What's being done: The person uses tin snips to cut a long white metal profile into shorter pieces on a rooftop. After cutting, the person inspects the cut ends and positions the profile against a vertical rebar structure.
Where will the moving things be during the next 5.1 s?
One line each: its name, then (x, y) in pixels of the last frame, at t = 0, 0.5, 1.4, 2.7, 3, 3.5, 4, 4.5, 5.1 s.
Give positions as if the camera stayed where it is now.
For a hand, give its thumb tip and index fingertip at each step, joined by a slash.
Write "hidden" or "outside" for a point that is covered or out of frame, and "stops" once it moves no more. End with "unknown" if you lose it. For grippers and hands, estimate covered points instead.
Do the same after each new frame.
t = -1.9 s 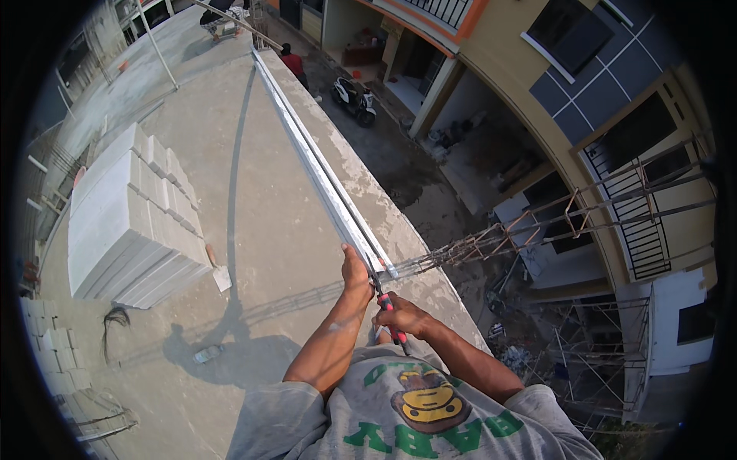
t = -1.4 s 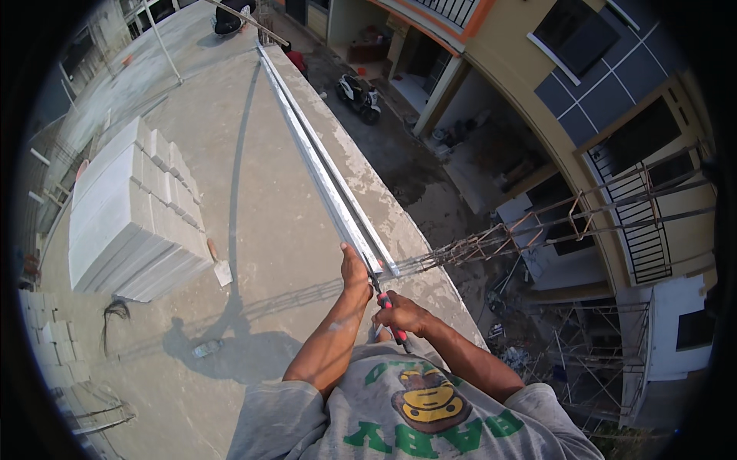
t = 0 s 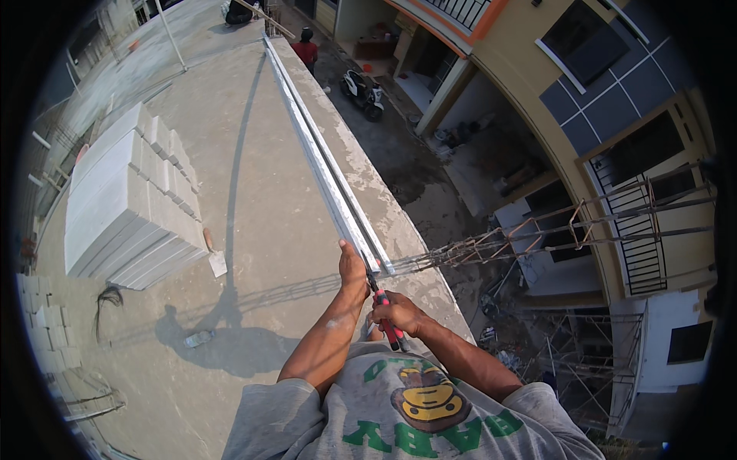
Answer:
left hand: (340, 239)/(363, 245) (343, 239)/(366, 246) (337, 233)/(363, 240) (328, 236)/(360, 241) stops
right hand: (371, 313)/(374, 311) (374, 312)/(378, 312) (380, 326)/(378, 315) (373, 309)/(373, 310) (373, 311)/(369, 313) (373, 314)/(371, 313) (377, 308)/(372, 307) stops

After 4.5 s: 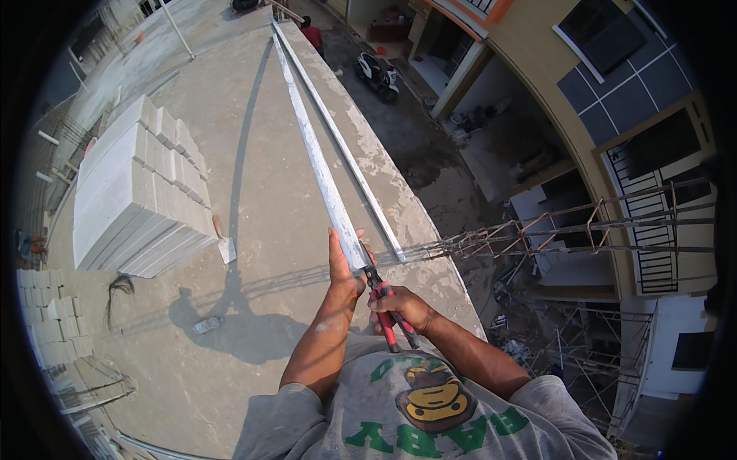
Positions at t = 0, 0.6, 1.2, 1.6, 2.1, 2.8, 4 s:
red-handled tin snips: (381, 293) (384, 294) (386, 293) (388, 293) (403, 302) (383, 294) (364, 297)
left hand: (328, 230)/(363, 233) (333, 231)/(366, 236) (334, 231)/(367, 235) (336, 230)/(368, 233) (332, 220)/(362, 228) (324, 218)/(358, 221) (312, 230)/(352, 224)
right hand: (375, 306)/(370, 307) (379, 306)/(373, 308) (378, 304)/(376, 310) (380, 303)/(377, 307) (401, 323)/(389, 316) (375, 307)/(367, 303) (359, 309)/(353, 309)

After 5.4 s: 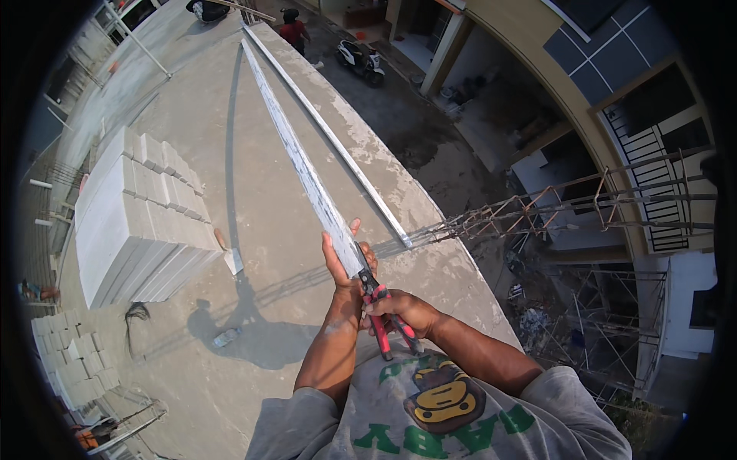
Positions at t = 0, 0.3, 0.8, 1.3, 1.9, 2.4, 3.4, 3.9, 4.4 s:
red-handled tin snips: (375, 296) (378, 289) (376, 288) (378, 286) (391, 293) (384, 290) stops
left hand: (319, 235)/(357, 223) (321, 228)/(361, 217) (321, 229)/(359, 218) (322, 226)/(360, 218) (316, 218)/(353, 216) (320, 221)/(353, 216) (318, 229)/(352, 221) stops
right hand: (368, 305)/(365, 310) (370, 297)/(366, 301) (371, 297)/(369, 305) (373, 295)/(368, 303) (385, 314)/(376, 308) (379, 306)/(372, 300) (371, 305)/(369, 301) (373, 302)/(369, 303) (373, 299)/(372, 303)

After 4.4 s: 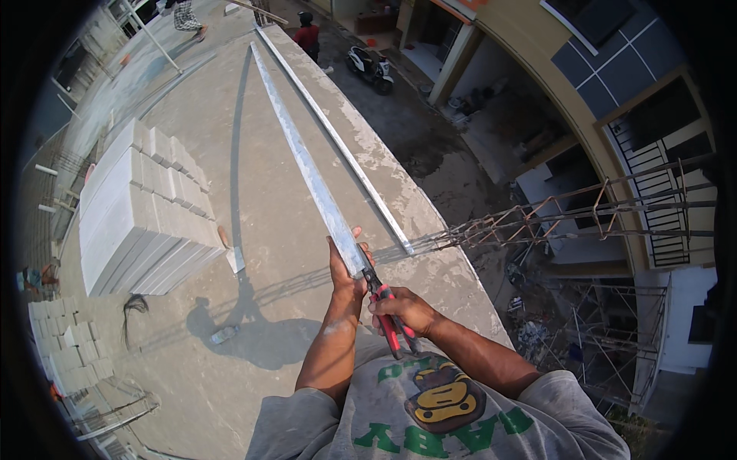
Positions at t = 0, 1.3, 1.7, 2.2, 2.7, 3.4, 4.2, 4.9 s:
long white square metal tube: (319, 192) (323, 190) (322, 183) (299, 166) (280, 179) (262, 113) (282, 103) (308, 102)
red-handled tin snips: (380, 296) (385, 291) (412, 296) (418, 280) (403, 276) (391, 262) (400, 251) (405, 248)
left hand: (324, 237)/(357, 230) (331, 238)/(362, 233) (329, 228)/(360, 225) (295, 199)/(330, 192) (276, 225)/(310, 214) (247, 135)/(283, 130) (268, 118)/(294, 117) (315, 121)/(334, 128)
right hand: (373, 306)/(371, 310) (376, 298)/(371, 303) (410, 318)/(408, 310) (415, 306)/(429, 280) (407, 301)/(408, 263) (372, 291)/(389, 250) (396, 283)/(404, 254) (401, 277)/(410, 253)

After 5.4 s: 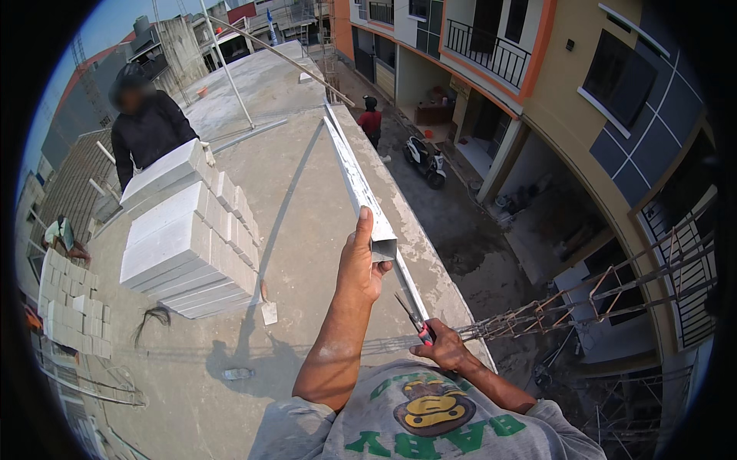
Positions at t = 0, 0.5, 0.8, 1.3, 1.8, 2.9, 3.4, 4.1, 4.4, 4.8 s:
long white square metal tube: (363, 198) (361, 199) (359, 199) (354, 198) (339, 192) (357, 175) (353, 179) (343, 193) (358, 190) (362, 190)
left hand: (360, 209)/(376, 219) (349, 217)/(373, 223) (349, 218)/(366, 219) (341, 218)/(359, 214) (321, 216)/(342, 208) (341, 199)/(366, 187) (338, 205)/(362, 191) (328, 210)/(356, 204) (353, 198)/(369, 197) (347, 199)/(369, 205)

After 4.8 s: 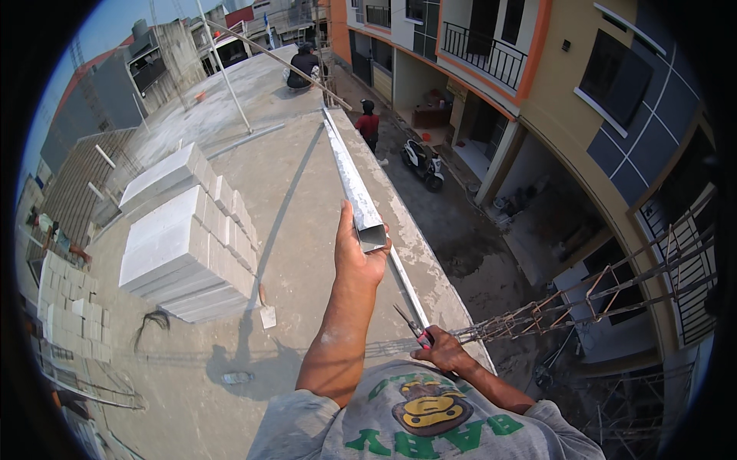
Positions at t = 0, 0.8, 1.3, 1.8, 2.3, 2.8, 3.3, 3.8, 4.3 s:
long white square metal tube: (357, 193) (360, 204) (356, 218) (354, 227) (354, 231) (346, 240) (331, 218) (327, 212) (335, 223)
red-handled tin snips: (420, 335) (444, 312) (434, 280) (421, 287) (414, 296) (401, 301) (378, 275) (372, 266) (390, 272)
left hand: (342, 202)/(364, 208) (347, 221)/(368, 225) (343, 239)/(363, 243) (348, 253)/(362, 255) (349, 274)/(360, 271) (336, 275)/(355, 277) (312, 247)/(331, 249) (306, 238)/(325, 239) (318, 249)/(336, 251)
right hand: (414, 356)/(428, 341) (431, 333)/(445, 306) (444, 299)/(446, 264) (441, 303)/(437, 272) (431, 311)/(427, 287) (420, 317)/(413, 286) (405, 296)/(397, 262) (403, 284)/(393, 250) (420, 284)/(402, 253)

